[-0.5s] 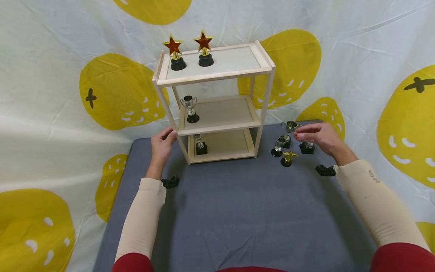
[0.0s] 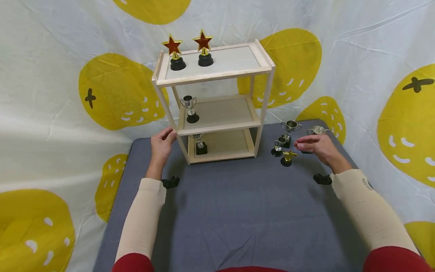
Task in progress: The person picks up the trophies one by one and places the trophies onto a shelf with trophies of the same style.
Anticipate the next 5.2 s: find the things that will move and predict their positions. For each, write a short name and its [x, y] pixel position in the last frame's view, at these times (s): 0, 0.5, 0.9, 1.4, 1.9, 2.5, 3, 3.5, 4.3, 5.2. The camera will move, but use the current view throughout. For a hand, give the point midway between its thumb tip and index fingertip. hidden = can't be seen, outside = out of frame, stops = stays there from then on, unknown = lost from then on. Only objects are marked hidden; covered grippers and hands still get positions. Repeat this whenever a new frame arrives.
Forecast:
gold and red star trophy with black base: [287, 159] [287, 159] [287, 159] [286, 159] [287, 159] [286, 160] [288, 161] [289, 159] [292, 153] [294, 143]
right hand: [302, 143] [299, 151] [293, 153] [293, 153] [293, 154] [294, 156] [295, 155] [297, 153] [300, 146] [303, 135]

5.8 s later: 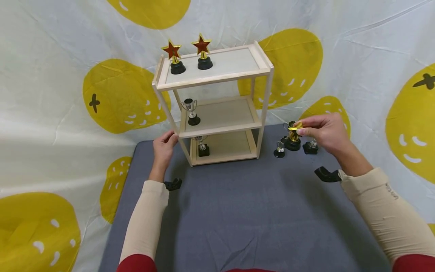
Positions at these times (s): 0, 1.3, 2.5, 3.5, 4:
gold and red star trophy with black base: [294, 136] [280, 117] [269, 96] [259, 79] hidden
right hand: [302, 128] [287, 106] [275, 84] [264, 64] unknown

